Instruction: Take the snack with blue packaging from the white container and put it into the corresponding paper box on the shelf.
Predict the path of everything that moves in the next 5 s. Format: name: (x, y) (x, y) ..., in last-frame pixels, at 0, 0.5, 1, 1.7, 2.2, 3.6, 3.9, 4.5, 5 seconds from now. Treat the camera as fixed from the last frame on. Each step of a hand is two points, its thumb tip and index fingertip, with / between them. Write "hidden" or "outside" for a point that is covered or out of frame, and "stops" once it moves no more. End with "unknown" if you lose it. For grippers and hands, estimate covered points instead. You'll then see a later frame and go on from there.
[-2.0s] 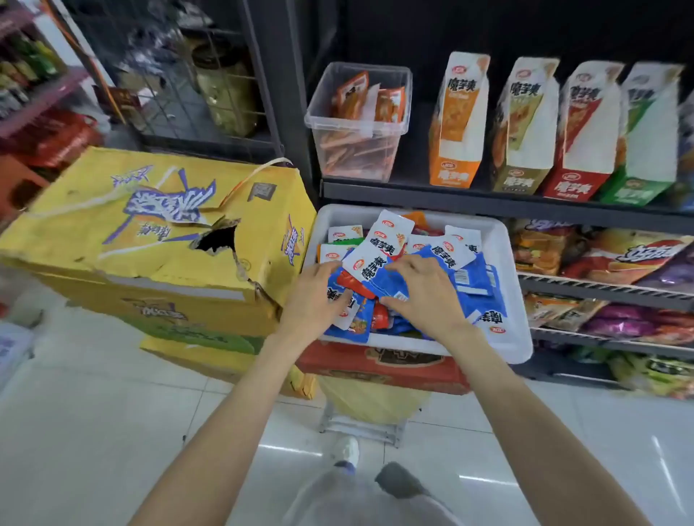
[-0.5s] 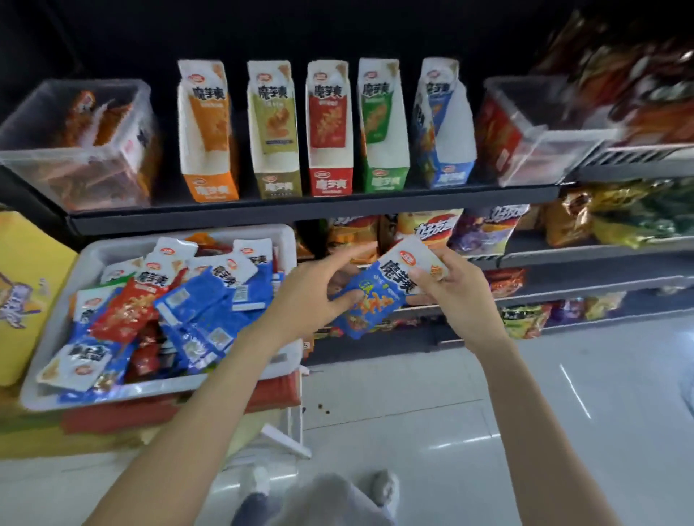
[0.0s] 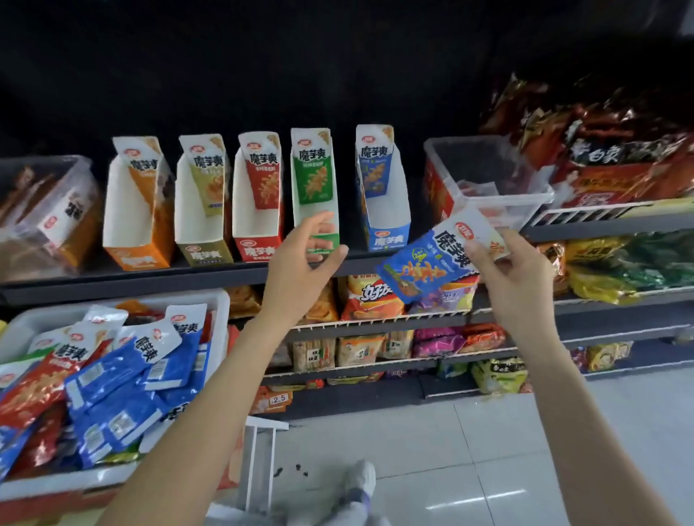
blue snack packet: (439, 258) (412, 116) (379, 165) (374, 164) (374, 164) (374, 164) (374, 164) (374, 164) hidden
blue snack packet: (123, 362) (123, 362) (123, 362) (123, 362) (123, 362) (182, 294) (302, 223) (386, 162) (378, 168)
left hand: (345, 244)/(335, 210) (376, 191)/(351, 153) (369, 200)/(359, 167) (306, 189)/(303, 184) (106, 397)/(94, 374) (142, 290)/(151, 282) (242, 205)/(235, 177) (379, 224)/(370, 211) (369, 202)/(364, 195)
right hand: (471, 239)/(470, 235) (441, 106)/(440, 101) (389, 129)/(378, 125) (359, 168)/(352, 168) (206, 348)/(196, 339) (188, 287)/(191, 276) (327, 228)/(323, 218) (399, 126)/(399, 125) (393, 127)/(396, 111)

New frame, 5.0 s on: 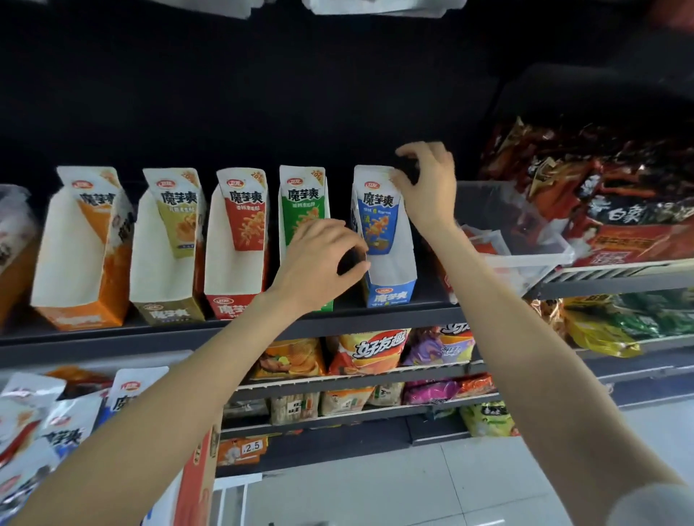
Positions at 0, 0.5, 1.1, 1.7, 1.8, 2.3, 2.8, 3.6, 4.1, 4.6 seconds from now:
blue snack packet: hidden hidden (139, 410) (139, 361) (182, 346) (431, 196) (375, 214) (369, 218) stops
blue snack packet: (133, 504) (133, 504) (133, 504) (133, 504) (133, 504) (133, 504) (133, 504) (133, 504) (124, 468) (81, 390)
left hand: (372, 261)/(364, 248) (125, 369)/(129, 353) (154, 439)/(109, 417) (81, 380)/(100, 362) (124, 350)/(144, 331) (366, 271)/(365, 248) (371, 287)/(367, 279) (145, 342)/(157, 332) (104, 451)/(104, 430) (82, 402)/(70, 375)
right hand: (398, 171)/(401, 155) (168, 373)/(159, 368) (168, 404)/(142, 395) (152, 337)/(160, 322) (199, 315)/(201, 310) (465, 184)/(462, 186) (388, 188)/(383, 173) (200, 368)/(192, 359) (122, 442)/(137, 406) (147, 412)/(119, 410)

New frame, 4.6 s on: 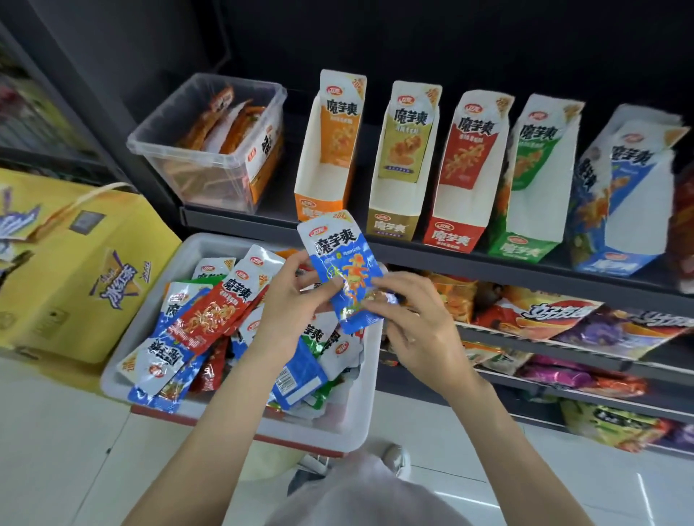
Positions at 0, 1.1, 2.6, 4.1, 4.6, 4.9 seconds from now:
blue snack packet: (345, 270) (656, 168) (618, 180) (618, 180) hidden hidden
blue snack packet: (295, 372) hidden (283, 355) outside (644, 168) (634, 180)
left hand: (342, 280)/(328, 257) (613, 250)/(604, 237) (288, 352)/(267, 323) (620, 237)/(617, 210) (613, 218)/(601, 175) (611, 217)/(605, 178)
right hand: (389, 304)/(370, 295) (693, 133)/(692, 123) (280, 364)/(306, 347) outside (684, 139)/(680, 135) outside

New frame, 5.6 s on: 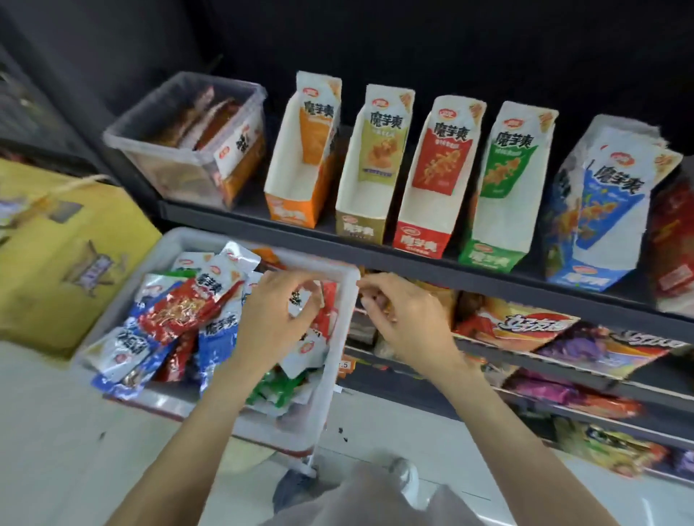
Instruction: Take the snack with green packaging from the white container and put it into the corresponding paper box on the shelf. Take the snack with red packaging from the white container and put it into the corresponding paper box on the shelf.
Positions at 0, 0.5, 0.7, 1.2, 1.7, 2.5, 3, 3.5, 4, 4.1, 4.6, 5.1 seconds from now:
green snack packet: (274, 342) (274, 342) (283, 314) (323, 310) (581, 153) (514, 152) (507, 153) stops
red snack packet: hidden hidden hidden hidden hidden hidden hidden (298, 292) (343, 261) (352, 260) (407, 225) (467, 139)
left hand: (319, 293)/(320, 280) (269, 332)/(261, 294) (284, 342)/(284, 293) (315, 318)/(319, 293) (486, 191)/(511, 151) (487, 193)/(487, 158) (306, 279)/(311, 271) (276, 331)/(269, 295) (312, 276)/(304, 227) (320, 266)/(314, 218) (388, 221)/(395, 207) (412, 189)/(409, 159)
right hand: (365, 296)/(360, 282) (289, 308)/(299, 292) (316, 286)/(308, 261) (352, 263)/(353, 267) (649, 116)/(650, 122) (557, 131)/(544, 106) (340, 290)/(330, 280) (311, 293)/(296, 282) (352, 221)/(348, 226) (362, 218)/(357, 223) (448, 200)/(453, 189) (507, 88)/(508, 79)

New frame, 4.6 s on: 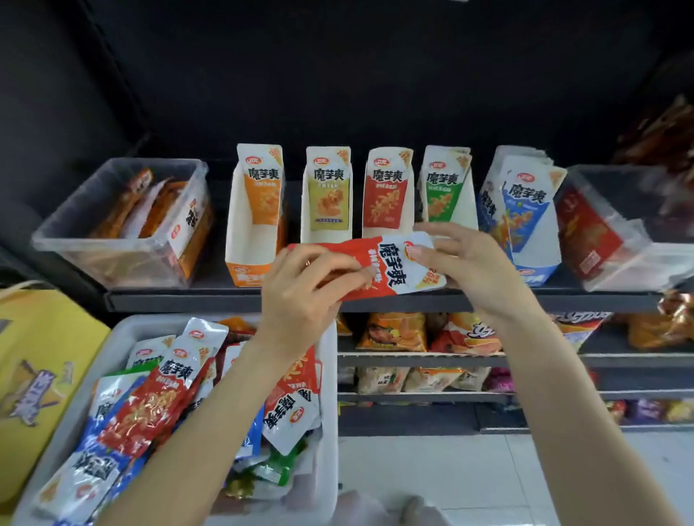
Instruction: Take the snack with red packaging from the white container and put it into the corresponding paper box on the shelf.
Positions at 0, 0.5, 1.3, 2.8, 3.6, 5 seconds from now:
red snack packet: (374, 267) (405, 182) (383, 196) (383, 196) hidden hidden
red snack packet: (293, 401) (293, 401) (293, 401) (296, 355) (385, 196) (383, 197)
red snack packet: hidden (302, 349) (302, 349) (302, 349) (302, 349) (287, 381)
left hand: (361, 269)/(366, 257) (369, 233)/(360, 207) (350, 223)/(347, 210) (299, 331)/(295, 318) (372, 250)/(365, 218) (240, 373)/(250, 362)
right hand: (409, 241)/(408, 229) (430, 140)/(429, 133) (379, 212)/(377, 199) (301, 317)/(311, 279) (388, 170)/(391, 152) (293, 401)/(300, 396)

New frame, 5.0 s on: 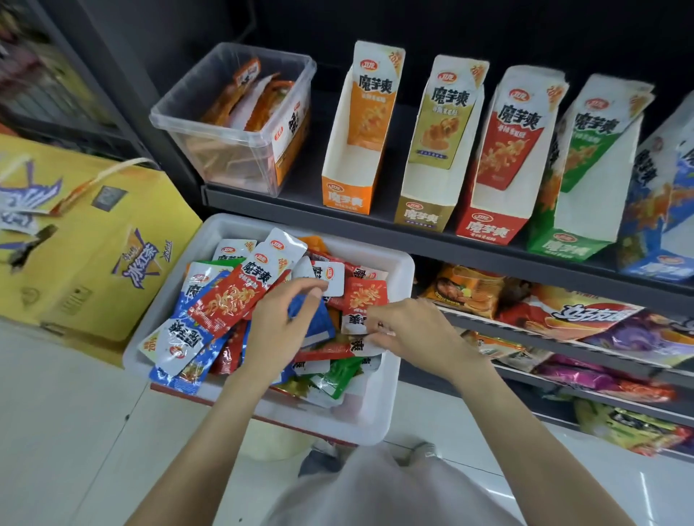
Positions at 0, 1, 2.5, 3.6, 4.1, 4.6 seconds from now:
red snack packet: (363, 309) (450, 226) (515, 142) (515, 142) (515, 142) hidden
red snack packet: (331, 349) (331, 349) (354, 300) (370, 284) (436, 258) (576, 119)
left hand: (319, 290)/(329, 282) (445, 242)/(442, 208) (327, 327)/(323, 308) (314, 282)/(310, 263) (425, 276)/(418, 238) (531, 132)/(539, 98)
right hand: (363, 329)/(369, 327) (471, 195)/(471, 189) (348, 322)/(355, 293) (391, 283)/(399, 285) (453, 261)/(464, 248) (637, 84)/(631, 76)

